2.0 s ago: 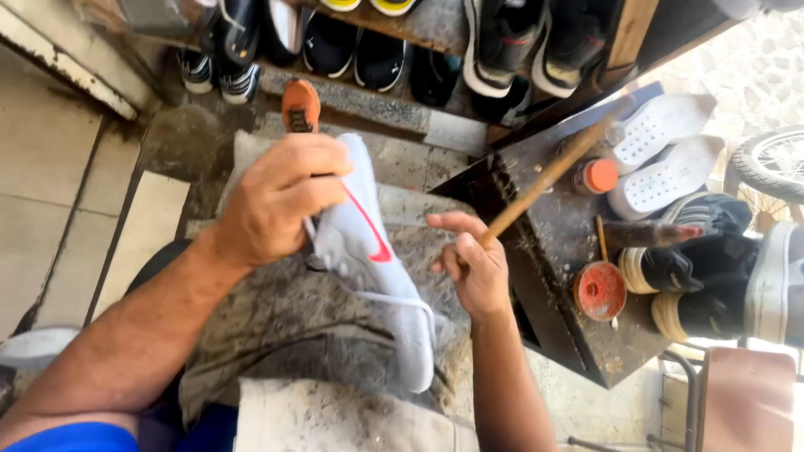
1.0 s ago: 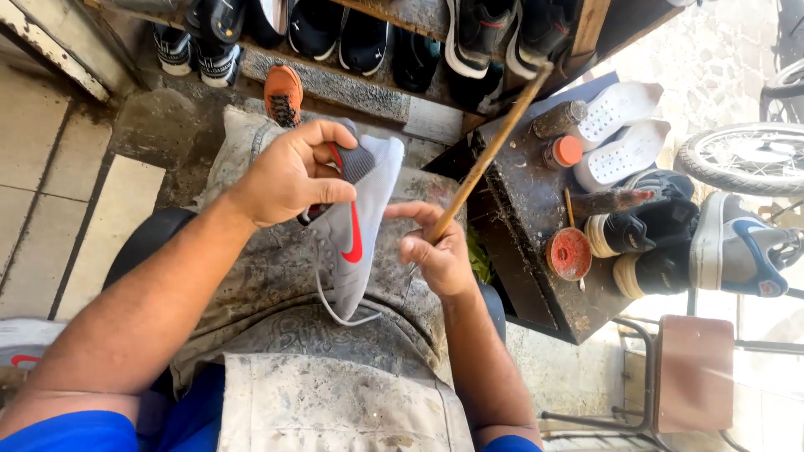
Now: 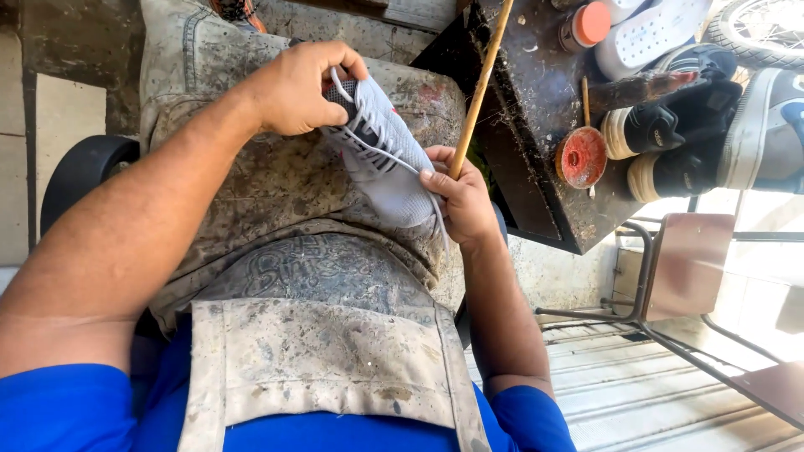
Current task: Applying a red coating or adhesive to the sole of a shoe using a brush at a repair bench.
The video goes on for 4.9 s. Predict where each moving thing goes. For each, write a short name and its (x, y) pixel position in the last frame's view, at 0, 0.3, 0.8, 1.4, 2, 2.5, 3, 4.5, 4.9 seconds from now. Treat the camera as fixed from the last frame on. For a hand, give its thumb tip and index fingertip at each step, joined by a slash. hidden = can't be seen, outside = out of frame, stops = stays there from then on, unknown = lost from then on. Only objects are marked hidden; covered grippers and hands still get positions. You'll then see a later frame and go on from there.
grey sneaker with red swoosh: (381, 151) (380, 142) (370, 137) (365, 142) (359, 134) (350, 133) (341, 139) (383, 173) (382, 174)
long wooden-handled brush: (476, 107) (485, 97) (467, 95) (463, 66) (521, 123) (745, 242) (724, 206) (559, 217) (573, 245)
left hand: (335, 114)/(360, 83) (313, 84)/(315, 60) (376, 148)/(387, 156) (372, 191)/(411, 116) (374, 177)/(371, 98) (355, 190)/(345, 108) (349, 191)/(341, 99) (389, 220)/(387, 194) (393, 224)/(386, 198)
right hand: (421, 175)/(424, 159) (426, 169)/(428, 160) (405, 173)/(417, 151) (422, 143)/(408, 138) (433, 175)/(425, 173) (624, 182)/(636, 179) (616, 160)/(630, 165) (459, 222)/(475, 205) (452, 246)/(473, 233)

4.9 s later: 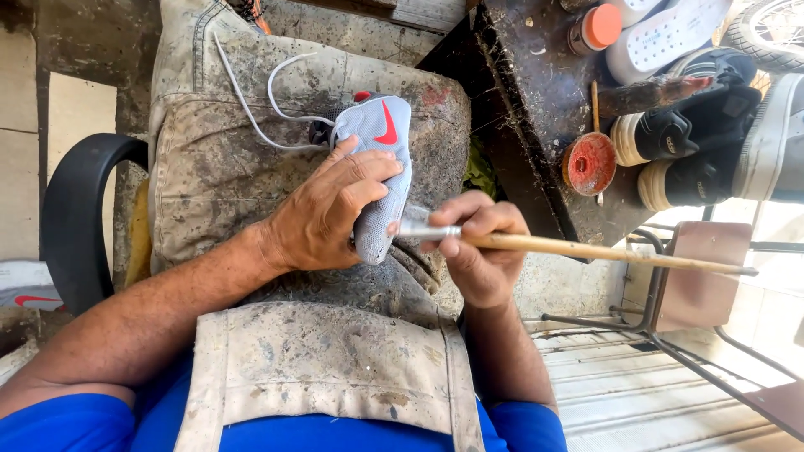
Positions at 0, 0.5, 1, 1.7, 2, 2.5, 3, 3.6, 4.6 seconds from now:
grey sneaker with red swoosh: (378, 173) (380, 178) (374, 176) (381, 183) (374, 177) (370, 173) (381, 180) (362, 170) (374, 146)
long wooden-handled brush: (572, 249) (565, 237) (590, 276) (581, 199) (596, 233) (598, 253) (564, 171) (748, 254) (679, 254)
left hand: (388, 224)/(382, 197) (396, 227)/(383, 203) (393, 240)/(384, 199) (383, 235)/(383, 214) (397, 228)/(391, 194) (399, 228)/(392, 188) (380, 234)/(379, 217) (365, 232)/(357, 165) (375, 206)/(378, 103)
right hand: (448, 247)/(470, 234) (453, 239)/(470, 229) (436, 265)/(459, 260) (459, 201)/(478, 192) (455, 236)/(476, 228) (449, 247)/(473, 244) (462, 187)/(475, 176) (601, 193)/(624, 198) (639, 187)/(636, 203)

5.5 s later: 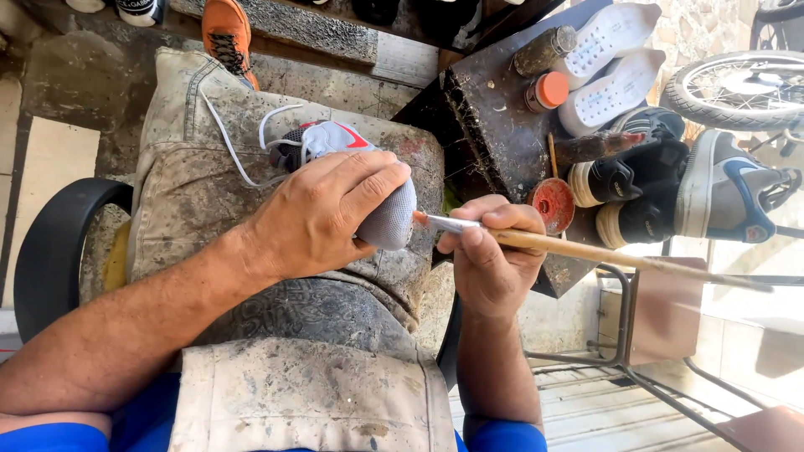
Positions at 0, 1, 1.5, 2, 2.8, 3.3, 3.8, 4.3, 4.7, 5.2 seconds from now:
grey sneaker with red swoosh: (364, 182) (352, 184) (344, 178) (346, 186) (363, 177) (360, 193) (351, 194) (336, 192) (331, 194) (336, 205)
long wooden-handled brush: (590, 252) (594, 311) (600, 308) (585, 347) (602, 198) (571, 214) (569, 260) (573, 287) (578, 293) (588, 289)
left hand: (385, 225)/(407, 171) (373, 238)/(400, 175) (361, 231)/(397, 178) (368, 238)/(397, 177) (370, 236)/(377, 236) (348, 255)/(359, 253) (362, 251)/(365, 237) (358, 240)/(366, 217) (356, 232)/(368, 217) (348, 250)/(382, 214)
right hand: (470, 233)/(490, 221) (453, 267)/(465, 268) (446, 245)/(471, 246) (436, 268)/(449, 278) (451, 201)/(474, 194) (448, 225)/(462, 217) (437, 283)/(452, 274) (432, 260)/(459, 258) (430, 264)/(451, 265) (431, 267)/(445, 268)

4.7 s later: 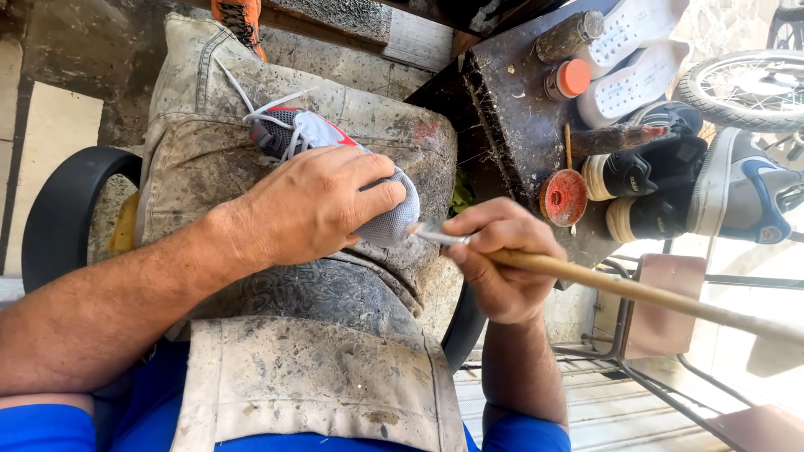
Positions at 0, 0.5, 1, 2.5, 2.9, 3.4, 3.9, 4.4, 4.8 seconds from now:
grey sneaker with red swoosh: (352, 173) (356, 186) (383, 203) (387, 155) (315, 161) (330, 177) (363, 196) (384, 221) (379, 226)
long wooden-handled brush: (607, 282) (618, 279) (671, 311) (641, 234) (720, 258) (695, 252) (652, 289) (651, 220) (706, 209)
left hand: (374, 213)/(389, 199) (365, 232)/(403, 196) (370, 244)/(423, 198) (408, 199)/(415, 168) (341, 192)/(356, 103) (324, 139)/(346, 112) (381, 154)/(393, 113) (415, 201)/(447, 152) (414, 213)/(451, 162)
right hand: (454, 248)/(476, 250) (456, 251)/(469, 253) (483, 270)/(496, 272) (474, 198)/(499, 196) (611, 214)/(617, 209) (590, 206)/(599, 205) (621, 230)/(619, 233) (546, 198)/(559, 185) (545, 181)/(560, 176)

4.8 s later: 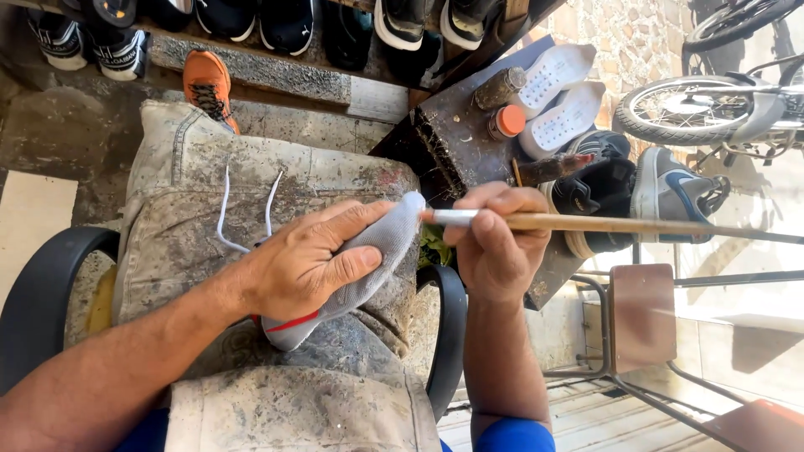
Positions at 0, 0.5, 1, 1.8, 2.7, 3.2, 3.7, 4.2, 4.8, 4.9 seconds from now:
grey sneaker with red swoosh: (345, 270) (338, 266) (335, 269) (358, 293) (330, 272) (334, 246) (331, 239) (328, 245) (312, 276) (310, 278)
long wooden-handled brush: (609, 225) (584, 314) (590, 322) (629, 205) (592, 255) (556, 238) (551, 235) (551, 279) (578, 262) (579, 261)
left hand: (374, 255)/(404, 207) (371, 231)/(393, 189) (370, 230)/(403, 188) (373, 289)/(412, 248) (331, 255)/(370, 222) (330, 247)/(358, 206) (349, 271)/(359, 247) (345, 267)/(363, 242) (357, 227)/(380, 203) (357, 230)/(380, 207)
right hand: (482, 215)/(495, 210) (437, 275)/(450, 280) (435, 276)/(450, 284) (479, 235)/(508, 217) (427, 245)/(457, 250) (446, 242)/(463, 232) (442, 250)/(456, 240) (428, 274)/(452, 273) (443, 253)/(470, 256) (458, 236)/(478, 237)

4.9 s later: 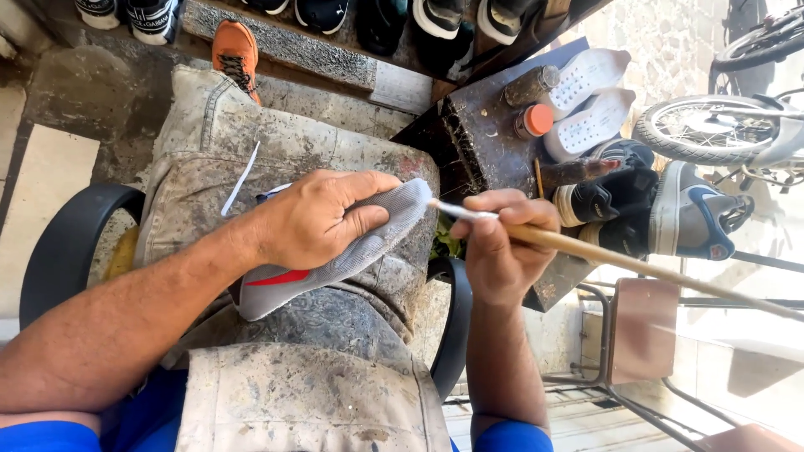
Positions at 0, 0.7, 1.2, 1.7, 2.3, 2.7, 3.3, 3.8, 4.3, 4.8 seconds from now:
grey sneaker with red swoosh: (334, 251) (328, 243) (327, 241) (320, 236) (319, 216) (330, 212) (358, 232) (357, 234) (348, 235) (348, 236)
long wooden-handled brush: (609, 257) (579, 277) (561, 283) (591, 257) (646, 260) (601, 280) (628, 249) (560, 201) (547, 257) (562, 280)
left hand: (385, 208)/(409, 187) (382, 190)/(397, 174) (380, 194)/(397, 173) (374, 182)/(395, 166) (308, 195)/(340, 140) (333, 199)/(359, 143) (370, 238)/(395, 150) (374, 247)/(402, 155) (369, 237)/(390, 153) (364, 239)/(388, 155)
right hand: (487, 222)/(506, 226) (428, 239)/(458, 244) (418, 242)/(440, 246) (398, 279)/(423, 258) (554, 230)/(559, 232) (577, 244)/(573, 254) (546, 238)/(560, 227) (478, 195)/(490, 192) (428, 239)/(444, 246) (427, 239)/(439, 254)

